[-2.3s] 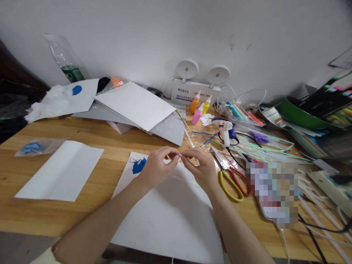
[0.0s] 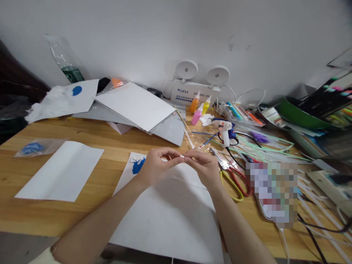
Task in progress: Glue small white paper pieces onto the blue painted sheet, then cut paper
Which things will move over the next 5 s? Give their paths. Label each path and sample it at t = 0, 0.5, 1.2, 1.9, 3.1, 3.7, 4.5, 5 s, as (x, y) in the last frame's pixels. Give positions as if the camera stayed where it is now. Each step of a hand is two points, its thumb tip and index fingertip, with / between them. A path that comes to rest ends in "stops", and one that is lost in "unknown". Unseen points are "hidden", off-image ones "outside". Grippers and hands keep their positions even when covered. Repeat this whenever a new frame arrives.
white hot glue gun: (225, 131) (225, 131) (225, 131) (225, 131) (225, 131) (224, 128) (221, 130) (223, 153)
small rolled white paper piece: (182, 156) (182, 158) (182, 154) (182, 159) (180, 160) (179, 157) (175, 148) (176, 148)
left hand: (184, 158)/(182, 158) (182, 159)/(183, 160) (180, 156)/(182, 156) (183, 161)/(184, 161) (180, 161)/(178, 163) (180, 158)/(178, 161) (174, 149)/(174, 149) (174, 150)/(174, 149)
right hand: (184, 159)/(183, 158) (183, 161)/(183, 159) (184, 157)/(181, 155) (185, 162)/(183, 162) (226, 135)/(225, 134) (220, 131)/(224, 136) (214, 142)/(211, 143) (212, 163)/(210, 167)

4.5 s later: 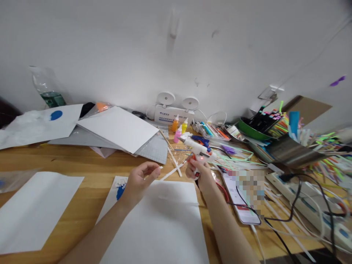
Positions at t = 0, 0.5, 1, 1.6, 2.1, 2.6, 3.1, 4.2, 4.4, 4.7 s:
white hot glue gun: (197, 149) (200, 168) (197, 171) (194, 175) (195, 174) (194, 173) (194, 173) (205, 147) (202, 147) (201, 147)
right hand: (192, 160)/(191, 160) (192, 179)/(191, 183) unknown

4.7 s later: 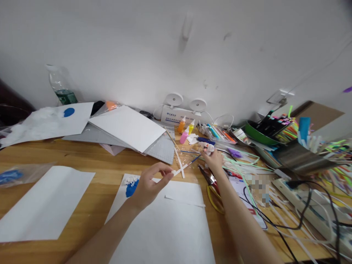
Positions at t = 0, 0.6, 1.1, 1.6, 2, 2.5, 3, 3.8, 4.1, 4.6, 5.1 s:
white hot glue gun: (208, 149) (210, 150) (210, 149) (210, 150) (211, 158) stops
small rolled white paper piece: (174, 172) (175, 174) (176, 174) (176, 175) (173, 172) (130, 180) (123, 182) (124, 181) (126, 182) (127, 182) (130, 182)
left hand: (172, 174)/(171, 173) (174, 176)/(174, 175) (174, 176)/(173, 175) (174, 176)/(173, 175) (172, 174)/(171, 174) (130, 182)/(129, 183) (121, 183)/(120, 184) (123, 182)/(121, 183) (125, 183)/(122, 185) (127, 182)/(123, 185) (130, 182)/(129, 184)
right hand: (203, 152)/(210, 151) (207, 154)/(209, 156) (206, 153)/(208, 154) (206, 154)/(213, 151) (203, 165)/(208, 162) (183, 181)/(181, 179) (179, 184)/(178, 184) (179, 185)/(177, 185) (179, 185)/(177, 185) (179, 185)/(177, 186) (177, 187)/(175, 187)

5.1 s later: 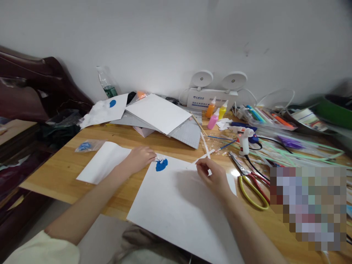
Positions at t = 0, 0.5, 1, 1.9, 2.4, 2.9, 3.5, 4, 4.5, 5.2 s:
left hand: (156, 158)/(156, 160) (152, 163)/(159, 158) (152, 158)/(155, 158) (154, 157)/(155, 158) (155, 156)/(155, 157) (157, 155)/(159, 153) (162, 164)/(167, 157) (161, 165)/(168, 158) (115, 152)/(116, 146) (191, 171)/(197, 165)
right hand: (199, 167)/(197, 167) (200, 167)/(198, 167) (201, 167)/(199, 167) (201, 166)/(198, 167) (201, 166)/(199, 167) (201, 166)/(199, 166) (202, 166)/(200, 166) (202, 166)/(200, 166) (202, 166)/(200, 166) (208, 158)/(208, 161)

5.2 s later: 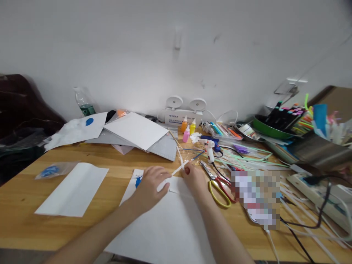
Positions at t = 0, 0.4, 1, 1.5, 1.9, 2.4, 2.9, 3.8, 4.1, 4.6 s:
thin white paper strip: (180, 157) (185, 169) (181, 172) (180, 171) (180, 173) (180, 173) (180, 172) stops
left hand: (167, 182)/(172, 177) (185, 171)/(193, 164) (180, 171)/(181, 173) (178, 170)/(179, 173) (179, 173)/(179, 175) (178, 173)/(179, 174) (178, 173)/(179, 174) (179, 172)/(181, 172) stops

